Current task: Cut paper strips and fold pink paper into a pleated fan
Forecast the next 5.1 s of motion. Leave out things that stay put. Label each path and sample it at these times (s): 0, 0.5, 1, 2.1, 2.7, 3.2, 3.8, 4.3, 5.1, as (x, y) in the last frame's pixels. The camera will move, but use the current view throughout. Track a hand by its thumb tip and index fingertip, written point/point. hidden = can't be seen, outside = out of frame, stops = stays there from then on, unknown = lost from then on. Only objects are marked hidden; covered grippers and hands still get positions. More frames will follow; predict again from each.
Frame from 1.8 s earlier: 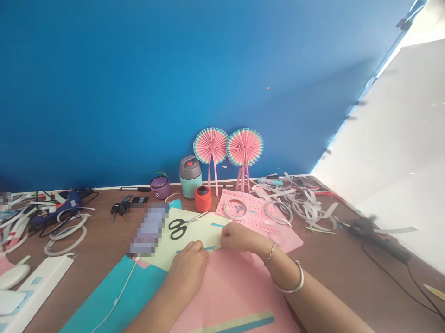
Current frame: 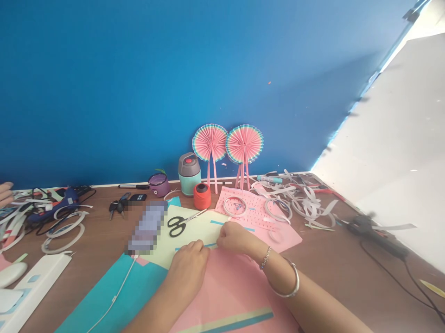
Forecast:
pink paper sheet with teal and yellow borders: (221, 283) (221, 282) (221, 283) (221, 282) (221, 282) (221, 282) (221, 282) (223, 277) (218, 266)
left hand: (203, 254)/(205, 265) (205, 258)/(210, 259) (206, 260)/(211, 254) (205, 261)/(211, 251) (205, 261)/(212, 253) (205, 262)/(212, 251) (205, 257)/(207, 261) (207, 246)/(209, 242) (201, 235)/(198, 244)
right hand: (226, 247)/(230, 240) (226, 247)/(230, 241) (237, 247)/(237, 245) (246, 242)/(245, 239) (250, 243)/(254, 236) (255, 241)/(257, 234) (257, 242)/(256, 244) (251, 231)/(251, 234) unknown

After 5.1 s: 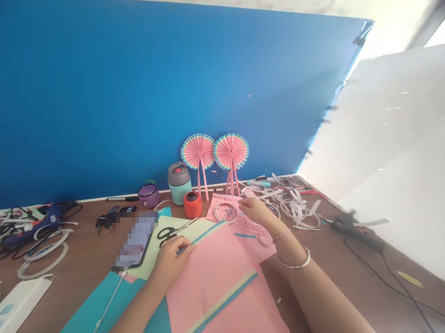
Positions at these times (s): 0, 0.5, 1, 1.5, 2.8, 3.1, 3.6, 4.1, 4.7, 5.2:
pink paper sheet with teal and yellow borders: (209, 276) (211, 281) (211, 276) (212, 278) (213, 275) (216, 270) (209, 283) (225, 254) (226, 195) (212, 230)
left hand: (192, 244)/(188, 255) (196, 249)/(192, 259) (195, 246)/(193, 253) (196, 249)/(197, 255) (197, 247)/(196, 256) (193, 240)/(198, 247) (199, 248)/(197, 263) (196, 246)/(191, 260) (178, 235)/(176, 216) (190, 263)/(198, 266)

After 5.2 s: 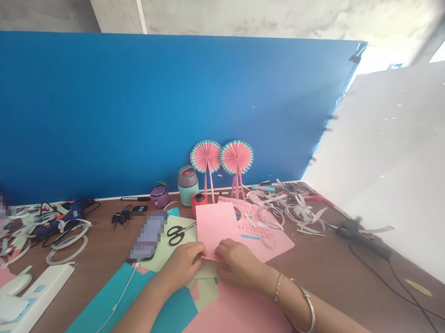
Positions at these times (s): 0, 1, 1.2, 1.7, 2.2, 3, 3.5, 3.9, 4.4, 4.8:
left hand: (197, 259)/(205, 262) (193, 265)/(202, 263) (201, 268)/(198, 267) (200, 262)/(196, 271) (198, 262)/(194, 270) (199, 261)/(194, 269) (196, 259)/(195, 269) (193, 274)/(221, 264) (198, 267)/(215, 268) (198, 263)/(212, 266)
right hand: (223, 265)/(218, 261) (243, 255)/(234, 255) (249, 258)/(236, 252) (243, 254)/(241, 259) (243, 253)/(247, 257) (242, 253)/(248, 256) (242, 252)/(249, 256) (241, 256)/(227, 261) (240, 254)/(231, 264) (243, 253)/(233, 247)

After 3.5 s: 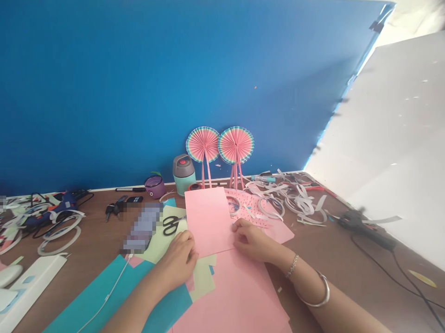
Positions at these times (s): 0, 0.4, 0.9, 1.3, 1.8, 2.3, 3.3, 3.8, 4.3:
left hand: (192, 250)/(190, 260) (188, 264)/(218, 254) (193, 257)/(212, 258) (194, 254)/(209, 256) (191, 251)/(207, 255) (188, 251)/(207, 253) (185, 252)/(207, 254) (178, 237)/(194, 238) (180, 234)/(182, 244)
right hand: (240, 243)/(246, 246) (238, 247)/(224, 252) (237, 245)/(228, 254) (241, 244)/(231, 238) (238, 244)/(235, 225) (238, 236)/(235, 227) (241, 235)/(233, 231) (242, 247)/(236, 250) (236, 240)/(234, 241)

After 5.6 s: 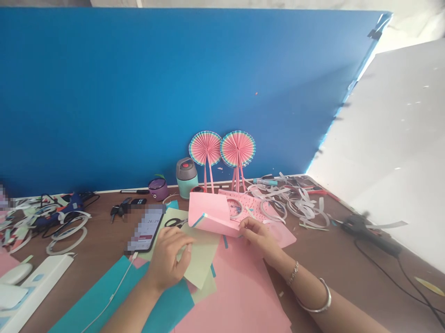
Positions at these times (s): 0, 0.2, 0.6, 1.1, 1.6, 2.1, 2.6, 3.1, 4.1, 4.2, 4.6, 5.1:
pink paper sheet with teal and yellow borders: (211, 213) (207, 216) (209, 219) (213, 208) (194, 228) (201, 230) (205, 218) (209, 224) (210, 229) stops
left hand: (190, 247)/(197, 249) (194, 239)/(195, 257) (191, 235)/(192, 256) (199, 248)/(197, 260) (180, 245)/(177, 234) (179, 236)/(186, 233) (175, 235)/(184, 231) (195, 245)/(205, 244) (205, 262)/(206, 271) (208, 265)/(213, 265) (208, 261)/(211, 270) (201, 261)/(201, 273)
right hand: (241, 231)/(243, 232) (236, 241)/(236, 241) (236, 252)/(232, 253) (219, 250)/(195, 242) (221, 225)/(206, 227) (221, 240)/(208, 221) (213, 244)/(205, 221) (235, 236)/(229, 240) (243, 254)/(240, 259) stops

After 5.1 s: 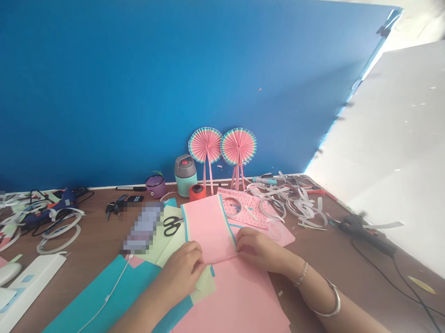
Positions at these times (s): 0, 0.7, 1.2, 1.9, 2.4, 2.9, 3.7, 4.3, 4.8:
pink paper sheet with teal and yellow borders: (208, 228) (208, 227) (208, 228) (208, 228) (209, 229) (208, 227) (208, 228) (203, 222) (200, 203)
left hand: (200, 261)/(200, 272) (192, 256)/(188, 267) (193, 257)/(187, 265) (190, 258)/(188, 266) (189, 258)/(188, 267) (188, 277)/(216, 257) (181, 259)/(196, 270) (203, 249)/(203, 259) (186, 255)/(193, 251)
right hand: (244, 252)/(240, 257) (241, 246)/(245, 253) (242, 248)/(244, 252) (243, 249)/(246, 252) (244, 252)/(246, 254) (239, 256)/(218, 260) (246, 257)/(236, 261) (237, 248)/(233, 251) (242, 255)/(228, 245)

